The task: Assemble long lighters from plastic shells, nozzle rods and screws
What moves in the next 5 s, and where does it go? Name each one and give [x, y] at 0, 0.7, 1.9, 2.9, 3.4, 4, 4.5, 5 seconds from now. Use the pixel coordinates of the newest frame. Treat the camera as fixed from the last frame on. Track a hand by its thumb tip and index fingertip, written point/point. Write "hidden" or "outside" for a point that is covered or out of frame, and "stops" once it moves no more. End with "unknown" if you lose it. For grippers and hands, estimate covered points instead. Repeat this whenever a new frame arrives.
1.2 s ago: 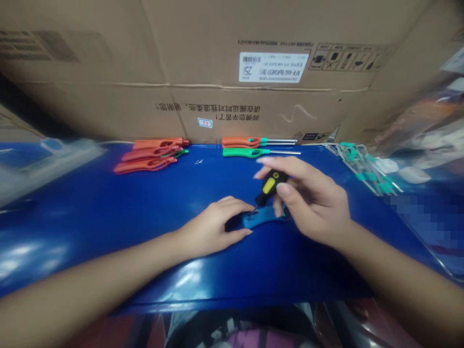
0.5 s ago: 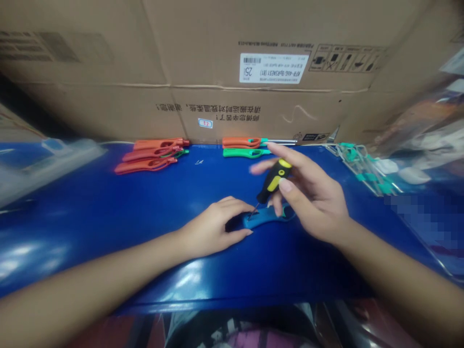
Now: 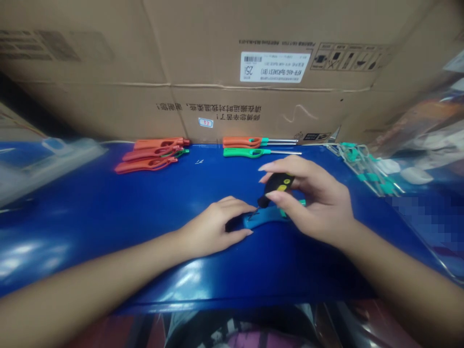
right hand: [271, 196]/[263, 167] [275, 191]/[264, 154] [272, 196]/[260, 163] [274, 192]/[263, 155] [269, 195]/[261, 160] [272, 196]/[256, 168] [275, 192]/[260, 163] [272, 199]/[260, 175]

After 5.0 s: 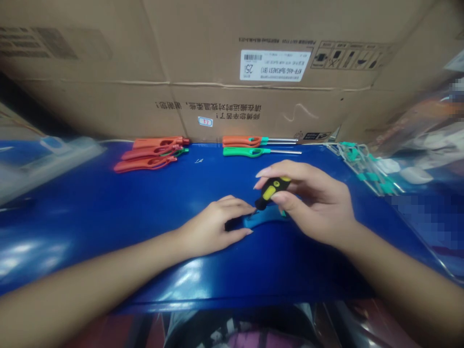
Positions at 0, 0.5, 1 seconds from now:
right hand: [272, 199]/[260, 175] [273, 198]/[263, 178] [276, 193]/[262, 162]

